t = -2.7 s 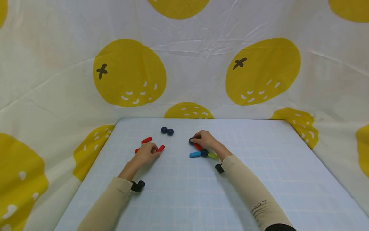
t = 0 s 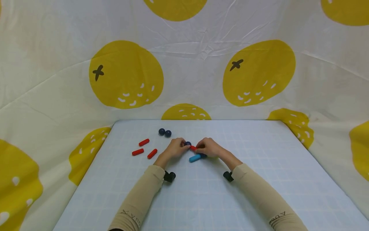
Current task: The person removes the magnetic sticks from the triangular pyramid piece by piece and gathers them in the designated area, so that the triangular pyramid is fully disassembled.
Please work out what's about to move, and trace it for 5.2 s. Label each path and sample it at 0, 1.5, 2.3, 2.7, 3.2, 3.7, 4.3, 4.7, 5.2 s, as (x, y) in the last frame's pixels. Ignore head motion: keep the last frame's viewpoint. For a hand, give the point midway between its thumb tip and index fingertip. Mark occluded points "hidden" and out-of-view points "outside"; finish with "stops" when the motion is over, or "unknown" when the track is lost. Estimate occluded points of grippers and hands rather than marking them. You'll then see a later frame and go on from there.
dark blue magnetic ball: (188, 144) (176, 139) (173, 138) stops
red magnetic stick: (194, 149) (195, 150) (195, 151) (194, 151) (179, 146) (157, 143) stops
left hand: (187, 146) (178, 144) (193, 154) (191, 155) (176, 150) (154, 147) (154, 144) (180, 152) (195, 159)
right hand: (195, 152) (202, 154) stops

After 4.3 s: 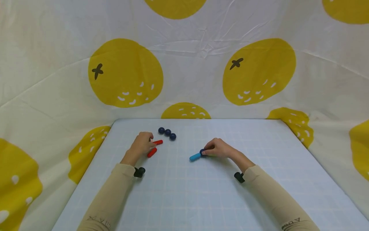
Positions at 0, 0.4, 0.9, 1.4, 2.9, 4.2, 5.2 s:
light blue magnetic stick: (195, 157) (195, 157) (195, 155) (195, 155) (165, 154) stops
yellow-green magnetic stick: (210, 156) (210, 156) (210, 156) (210, 156) (206, 161) (193, 156) (192, 158)
left hand: (153, 143) (180, 151) (194, 158) (195, 160) (164, 158) (191, 163) (190, 163)

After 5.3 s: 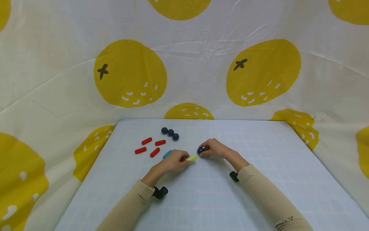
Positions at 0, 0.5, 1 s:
yellow-green magnetic stick: (192, 158) (162, 162) (151, 163)
left hand: (190, 163) (159, 167) (147, 167)

